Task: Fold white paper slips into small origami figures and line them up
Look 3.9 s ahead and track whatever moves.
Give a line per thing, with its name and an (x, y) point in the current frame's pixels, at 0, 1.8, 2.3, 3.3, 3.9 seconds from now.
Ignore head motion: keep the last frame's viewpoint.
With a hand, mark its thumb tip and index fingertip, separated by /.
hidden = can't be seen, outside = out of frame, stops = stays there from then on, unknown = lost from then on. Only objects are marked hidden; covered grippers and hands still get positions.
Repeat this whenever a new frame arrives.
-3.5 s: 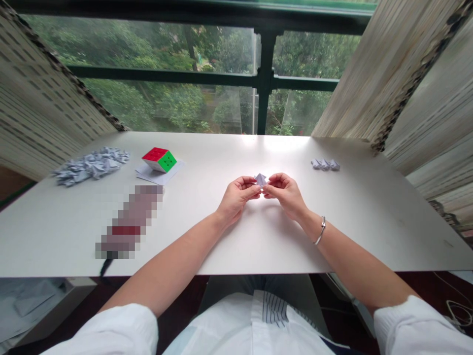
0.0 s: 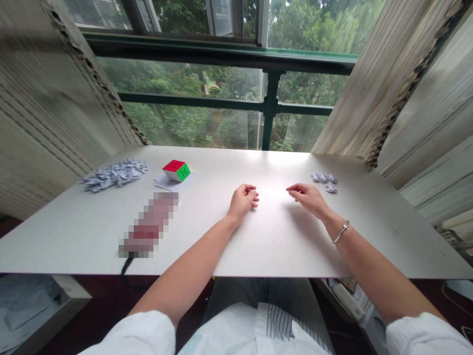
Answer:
right hand: (290, 193)/(286, 192) (280, 201)/(277, 200) stops

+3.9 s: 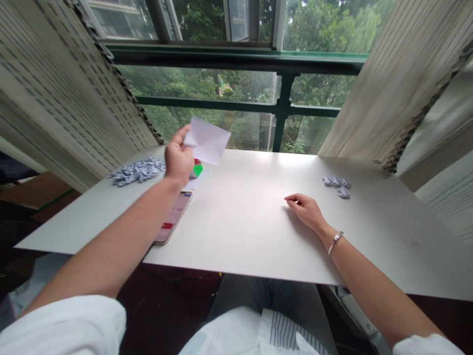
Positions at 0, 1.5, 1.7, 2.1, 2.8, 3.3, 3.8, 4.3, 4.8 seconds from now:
white paper slip: hidden (285, 197) (282, 201) (281, 203) (284, 205) (283, 209) stops

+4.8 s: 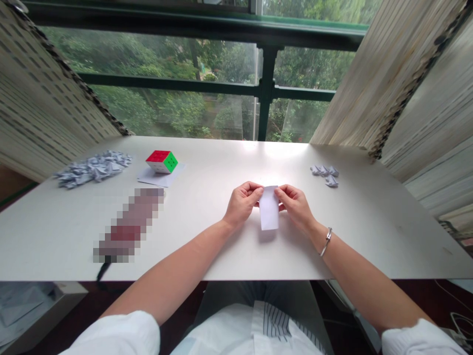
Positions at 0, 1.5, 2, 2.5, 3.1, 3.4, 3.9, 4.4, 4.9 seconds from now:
white paper slip: (269, 207) (268, 210) (265, 216) (253, 203) (254, 193) (251, 199) (254, 195) (256, 193) (259, 193)
left hand: (266, 189)/(263, 190) (268, 194)/(265, 191) (270, 196)/(267, 199) (255, 183)/(251, 185) (269, 196)/(268, 198) (262, 190)/(260, 192) (242, 175)/(246, 180) (262, 191)/(261, 191) (262, 190)/(262, 191)
right hand: (275, 190)/(276, 197) (268, 198)/(274, 205) (264, 202)/(270, 210) (262, 208)/(268, 215) (264, 201)/(269, 209) (262, 205)/(268, 212) (264, 202)/(269, 210) (261, 206)/(274, 219) (270, 205)/(264, 202)

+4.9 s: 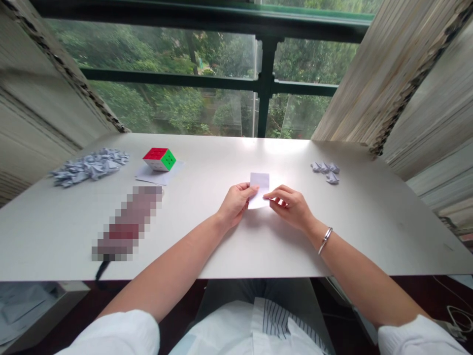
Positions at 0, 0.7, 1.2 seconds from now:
white paper slip: (259, 190) (268, 189) (271, 193)
right hand: (271, 202)/(265, 200) (274, 190)/(275, 193) (275, 189)/(275, 190)

